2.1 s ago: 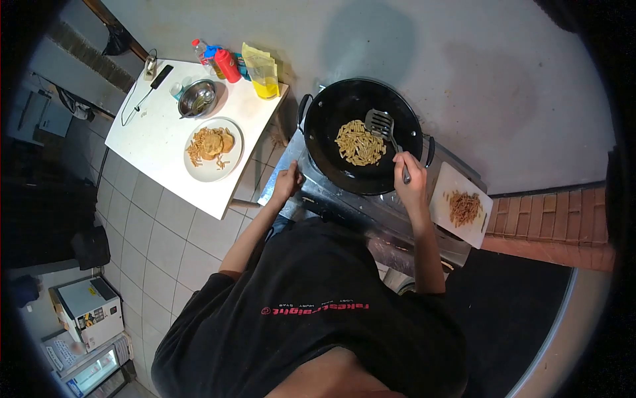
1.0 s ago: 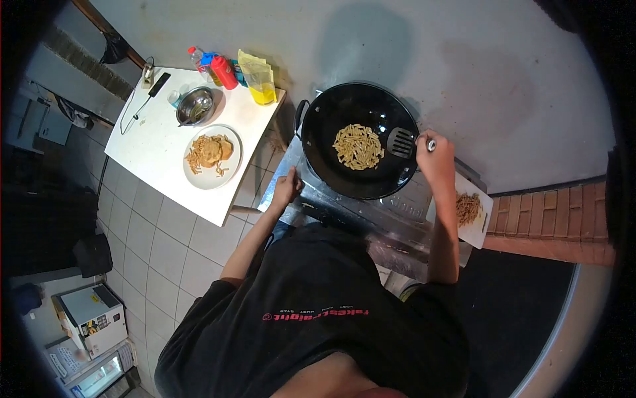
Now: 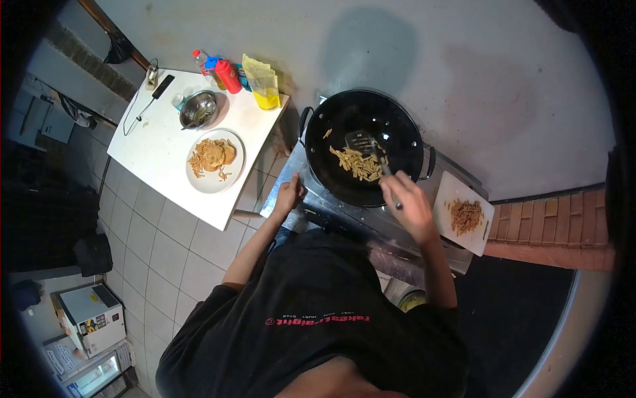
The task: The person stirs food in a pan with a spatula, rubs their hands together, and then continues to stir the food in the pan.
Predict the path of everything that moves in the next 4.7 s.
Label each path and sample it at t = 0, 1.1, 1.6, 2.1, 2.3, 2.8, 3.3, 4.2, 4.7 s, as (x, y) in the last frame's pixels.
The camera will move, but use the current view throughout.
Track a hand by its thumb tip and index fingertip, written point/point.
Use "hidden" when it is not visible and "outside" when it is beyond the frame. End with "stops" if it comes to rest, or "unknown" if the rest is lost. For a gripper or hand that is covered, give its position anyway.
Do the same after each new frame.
slotted metal spatula with gray handle: (377, 154) (415, 144) (367, 140) (387, 117) (370, 125) (403, 136) (363, 143) (394, 139) (361, 155)
right hand: (386, 187)/(386, 182) (425, 122)/(426, 132) (383, 145)/(383, 146) (397, 125)/(396, 121) (388, 124)/(387, 125) (405, 121)/(411, 125) (392, 140)/(388, 148) (413, 130)/(411, 135) (378, 177)/(379, 175)

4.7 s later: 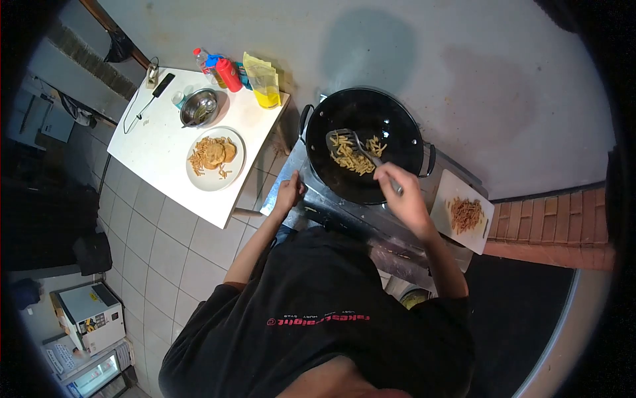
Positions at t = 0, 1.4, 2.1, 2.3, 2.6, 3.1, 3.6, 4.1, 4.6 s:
slotted metal spatula with gray handle: (362, 151) (376, 149) (365, 136) (374, 143) (405, 133) (377, 146) (382, 135) (410, 136) (381, 138)
right hand: (379, 174)/(380, 172) (382, 173)/(385, 170) (390, 131)/(393, 141) (390, 149)/(391, 149) (417, 119)/(416, 120) (398, 133)/(397, 141) (393, 149)/(394, 146) (415, 116)/(412, 116) (393, 138)/(394, 140)

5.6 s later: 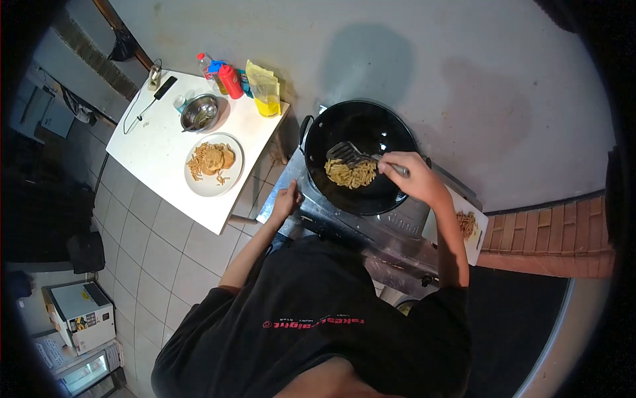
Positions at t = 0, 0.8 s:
slotted metal spatula with gray handle: (362, 157) (395, 149)
right hand: (383, 163)/(383, 164) (408, 129)/(412, 141)

